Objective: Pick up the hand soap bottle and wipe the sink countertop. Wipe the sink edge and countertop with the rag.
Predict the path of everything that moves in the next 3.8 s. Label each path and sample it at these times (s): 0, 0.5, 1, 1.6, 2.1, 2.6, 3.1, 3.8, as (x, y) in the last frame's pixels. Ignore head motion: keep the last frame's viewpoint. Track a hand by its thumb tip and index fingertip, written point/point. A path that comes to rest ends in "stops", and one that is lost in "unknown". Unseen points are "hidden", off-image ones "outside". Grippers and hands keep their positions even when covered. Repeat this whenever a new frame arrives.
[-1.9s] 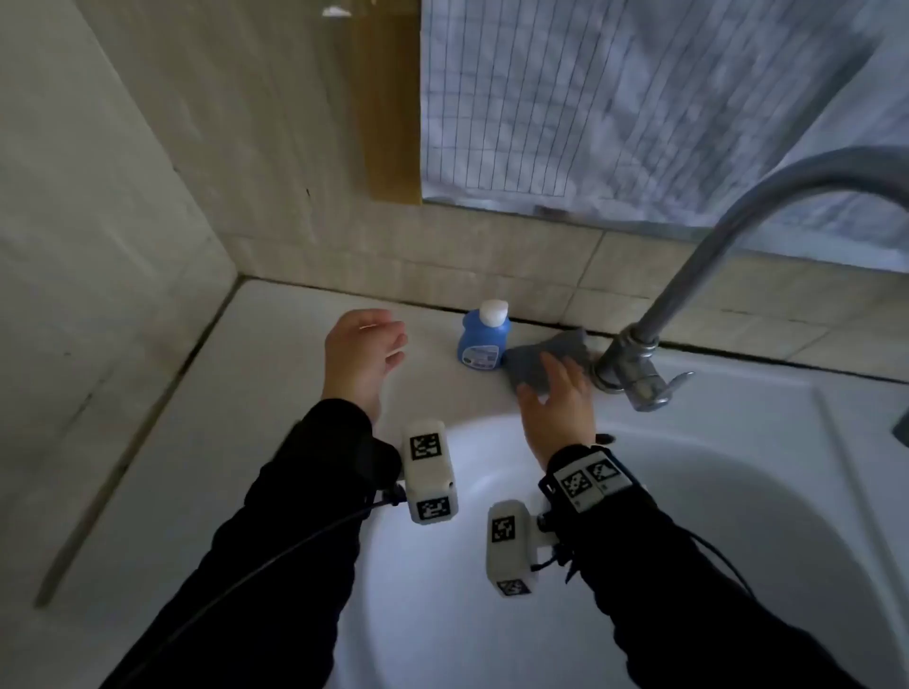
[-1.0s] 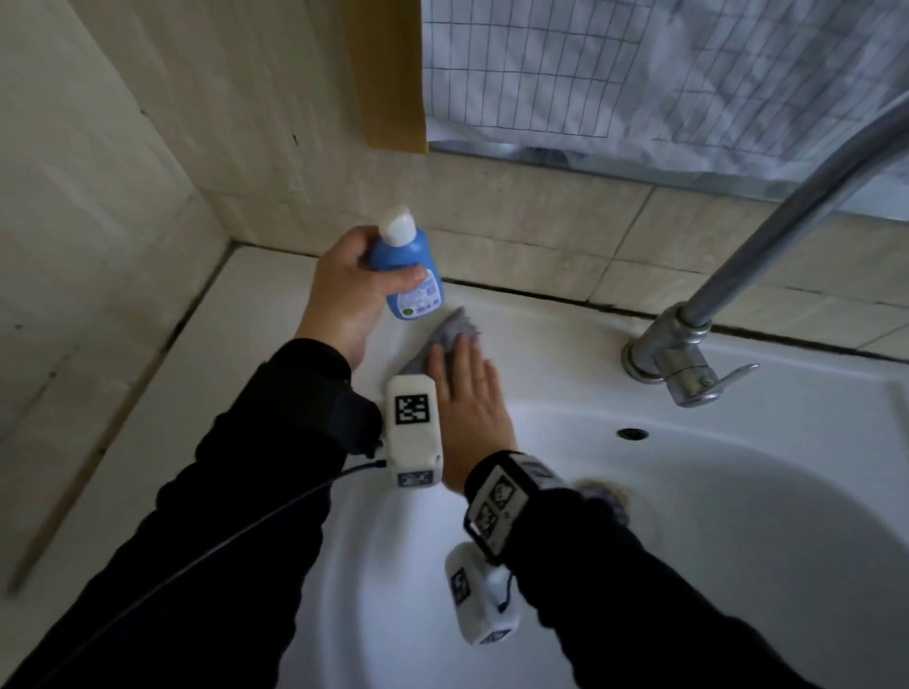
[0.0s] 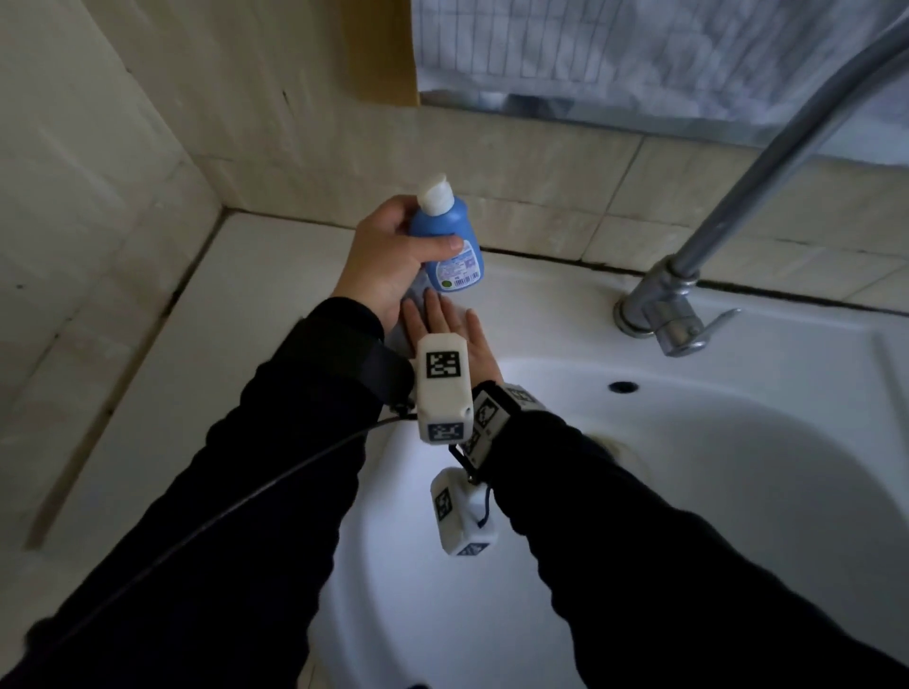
blue hand soap bottle: (447, 239) (515, 279) (529, 282) stops
gray rag: (416, 303) (420, 304) (424, 306) (287, 321) (256, 292) (251, 247) (291, 301) (358, 390)
left hand: (466, 249)/(450, 216) (524, 298)/(518, 265) (451, 273)/(450, 235) (214, 245)/(208, 250) (170, 225)/(172, 232) (134, 238)/(134, 242) (89, 265)/(88, 272) (167, 391)/(166, 398)

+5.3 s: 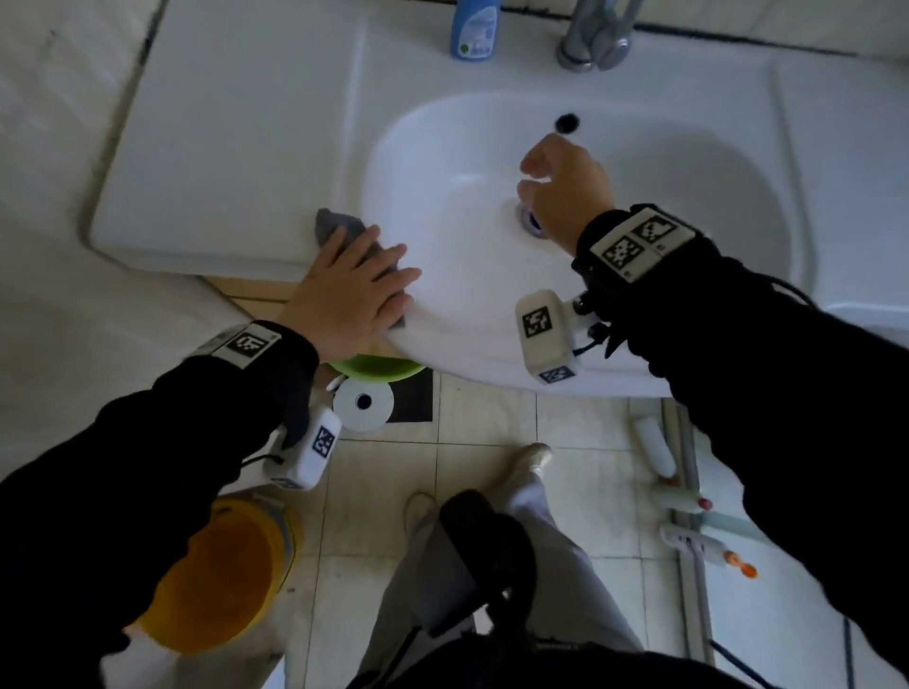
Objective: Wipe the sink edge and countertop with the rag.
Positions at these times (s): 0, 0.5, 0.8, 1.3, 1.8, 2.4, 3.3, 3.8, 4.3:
gray rag: (355, 256) (547, 338) (696, 346) (802, 291) (860, 267) outside (865, 153) (752, 63) (631, 58)
left hand: (404, 300)/(414, 275) (600, 393)/(594, 329) (737, 406)/(740, 326) (855, 343)/(838, 278) (905, 339)/(904, 290) outside (891, 202)/outside (795, 101)/(798, 63) (679, 77)/(654, 37)
right hand: (525, 182)/(520, 170) (709, 190)/(702, 180) (858, 180)/(843, 173) outside outside outside outside outside (823, 48)/(807, 52)

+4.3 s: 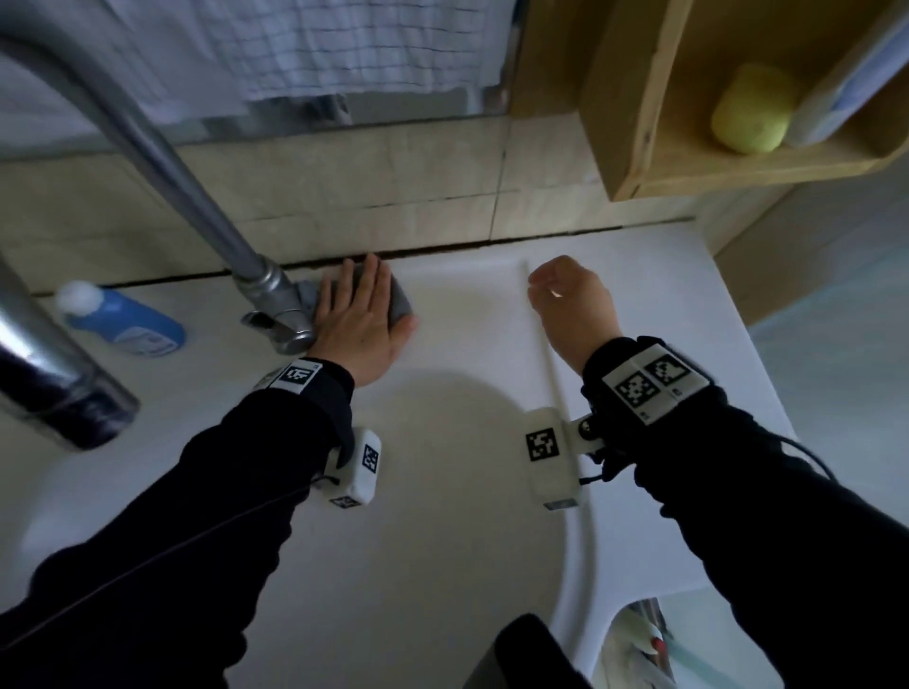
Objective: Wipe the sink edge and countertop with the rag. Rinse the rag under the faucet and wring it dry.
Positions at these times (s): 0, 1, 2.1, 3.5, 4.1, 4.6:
gray rag: (355, 301) (194, 462) outside (33, 461) outside outside
left hand: (413, 313)/(383, 264) (125, 426)/(169, 399) outside outside outside outside
right hand: (541, 282)/(532, 278) (360, 506)/(366, 459) outside (32, 402)/(13, 399) (34, 440)/outside (26, 413)/outside

